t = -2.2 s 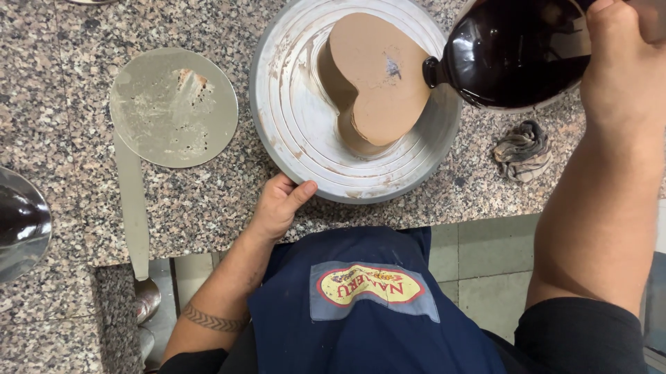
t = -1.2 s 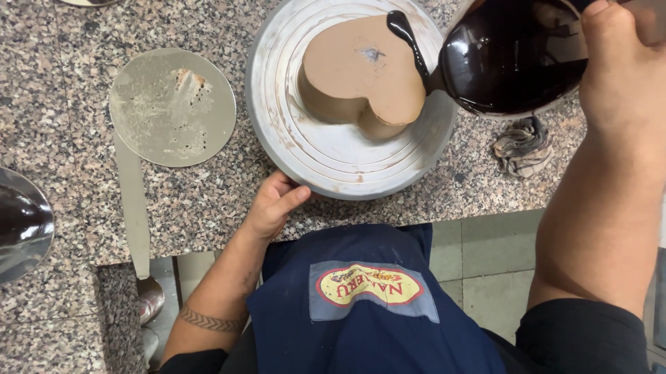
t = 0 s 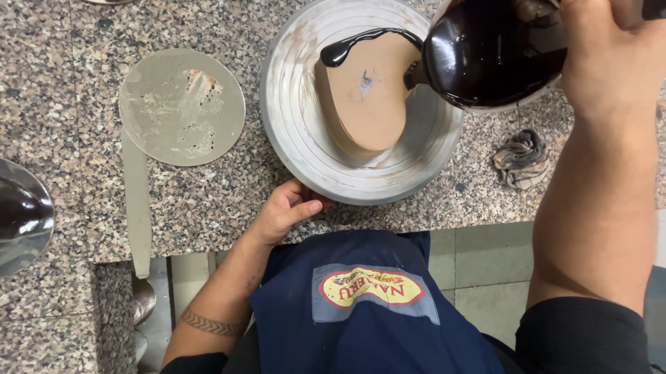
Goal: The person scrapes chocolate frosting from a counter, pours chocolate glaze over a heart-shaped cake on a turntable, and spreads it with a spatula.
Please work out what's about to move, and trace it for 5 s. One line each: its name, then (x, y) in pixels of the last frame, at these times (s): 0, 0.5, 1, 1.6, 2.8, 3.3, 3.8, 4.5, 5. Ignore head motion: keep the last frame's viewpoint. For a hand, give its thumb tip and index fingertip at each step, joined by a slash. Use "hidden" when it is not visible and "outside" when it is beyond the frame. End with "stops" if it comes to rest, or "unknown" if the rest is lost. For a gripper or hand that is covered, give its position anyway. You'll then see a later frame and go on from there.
heart-shaped cake: (366, 88) (370, 88) (370, 88) (379, 90) (380, 91) (375, 89) (373, 83) (369, 76) (374, 68)
clear jug of chocolate glaze: (496, 50) (501, 57) (517, 62) (520, 67) (524, 69) (527, 67) (526, 65) (504, 50) (516, 40)
black-handled spatula: (554, 37) (560, 43) (576, 52) (581, 57) (584, 60) (586, 60) (586, 56) (567, 36) (582, 25)
left hand: (317, 205)/(326, 188) (312, 199)/(318, 175) (315, 204)/(325, 188) (308, 184)/(317, 171) (302, 177)/(312, 166) (289, 170)/(296, 160) (283, 163)/(297, 157) (301, 177)/(312, 164) (303, 177)/(312, 165)
right hand: outside/(567, 7) (586, 10)/(571, 13) (608, 22)/(597, 14) (611, 42)/(598, 35) (617, 50)/(611, 47) (617, 49)/(604, 56) (613, 43)/(602, 51) (598, 2)/(579, 6) outside

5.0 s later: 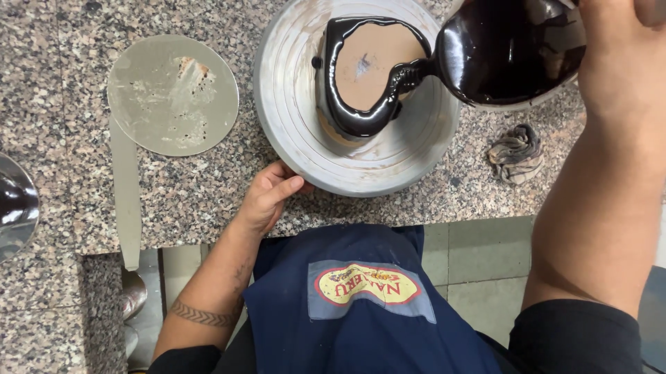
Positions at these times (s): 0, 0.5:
clear jug of chocolate glaze: (508, 47) (521, 50)
left hand: (298, 180)/(307, 167) (268, 152)/(282, 153)
right hand: outside (611, 19)/(597, 23)

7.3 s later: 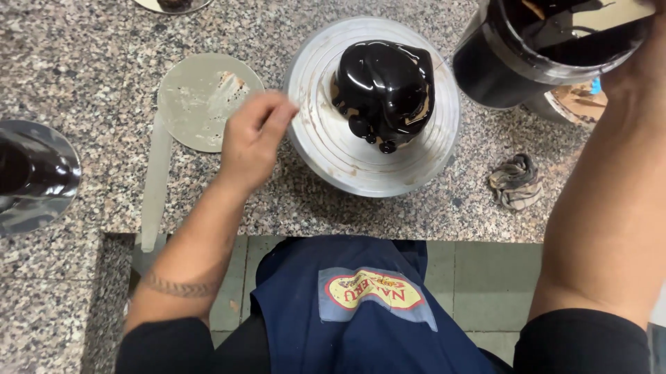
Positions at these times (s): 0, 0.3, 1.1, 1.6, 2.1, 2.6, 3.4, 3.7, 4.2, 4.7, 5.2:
clear jug of chocolate glaze: hidden (533, 8) outside outside outside outside (564, 160) (496, 129) (459, 36) stops
black-handled spatula: hidden outside outside outside outside outside (651, 197) (566, 165) (505, 61) stops
left hand: (286, 109)/(292, 110) (412, 8)/outside outside (567, 84)/outside (517, 21)/outside (526, 120)/(538, 44) (242, 200)/(224, 149) (245, 242)/(229, 210) (335, 285)/(340, 265) (316, 278)/(307, 279) (293, 330)/(297, 324)

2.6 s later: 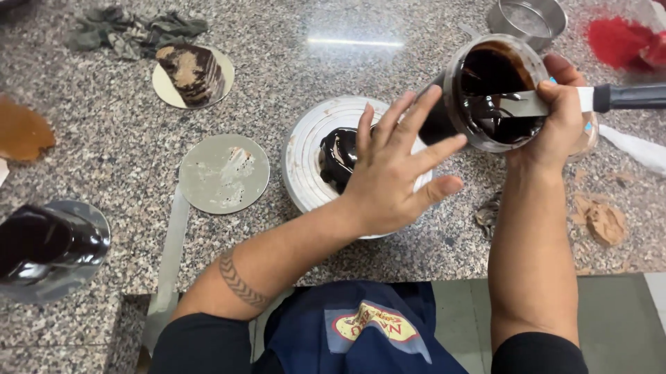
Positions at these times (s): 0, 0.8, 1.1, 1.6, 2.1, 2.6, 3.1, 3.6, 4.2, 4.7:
clear jug of chocolate glaze: (491, 96) (525, 222) (469, 200) (425, 130) stops
black-handled spatula: (593, 99) (608, 253) (536, 229) (464, 147) stops
long metal palette knife: (172, 255) (172, 255) (172, 255) (172, 255) (172, 255) (172, 255) (172, 255) (141, 280) outside (536, 314)
left hand: (455, 182)/(461, 135) (252, 247)/(241, 209) (250, 292)/(238, 264) (330, 345)/(336, 327) (314, 345)/(305, 349) outside outside (158, 319)/(142, 286) outside (415, 341)/(421, 334)
right hand: (551, 88)/(556, 61) (571, 229)/(578, 214) (496, 204)/(502, 198) (423, 222)/(429, 211) (424, 261)/(428, 249) (415, 276)/(416, 267) (412, 284)/(412, 270) (408, 280)/(408, 271) (428, 270)/(433, 261) (424, 344)/(407, 312)

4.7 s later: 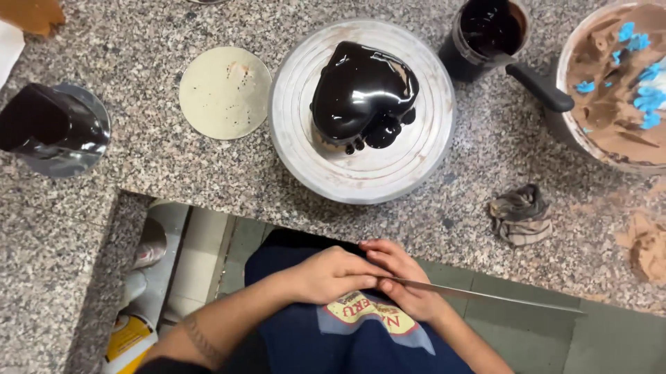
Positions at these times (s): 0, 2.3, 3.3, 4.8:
round metal cake turntable: (362, 111) hidden (340, 118) (371, 114)
heart-shaped cake: (362, 93) hidden (348, 116) (384, 114)
long metal palette knife: (473, 295) (518, 156) (511, 159) (441, 149)
right hand: (381, 288)/(370, 253) (456, 191)/(456, 180) (465, 206)/(460, 190) (475, 208)/(474, 175)

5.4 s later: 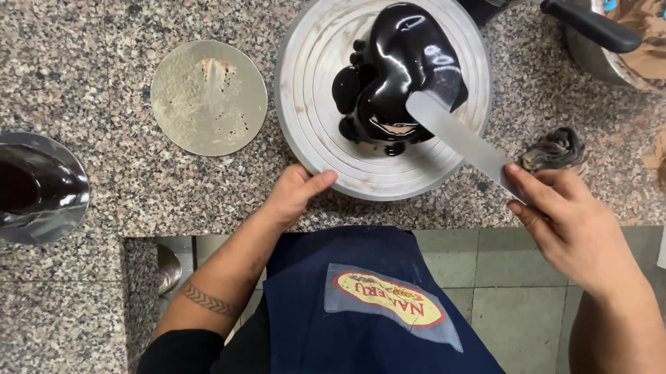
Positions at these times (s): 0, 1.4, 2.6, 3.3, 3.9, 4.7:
heart-shaped cake: (409, 73) (401, 83) (401, 84) (399, 75) (395, 77) (390, 86)
long metal palette knife: (470, 145) (456, 127) (446, 127) (446, 123) (443, 118) (438, 120)
left hand: (332, 177)/(342, 169) (334, 189)/(347, 186) (315, 179)/(330, 164) (318, 184)/(331, 164) (325, 189)/(339, 174) (325, 186)/(341, 171)
right hand: (513, 210)/(509, 171) (497, 196)/(494, 158) (490, 193)/(484, 155) (489, 191)/(485, 153) stops

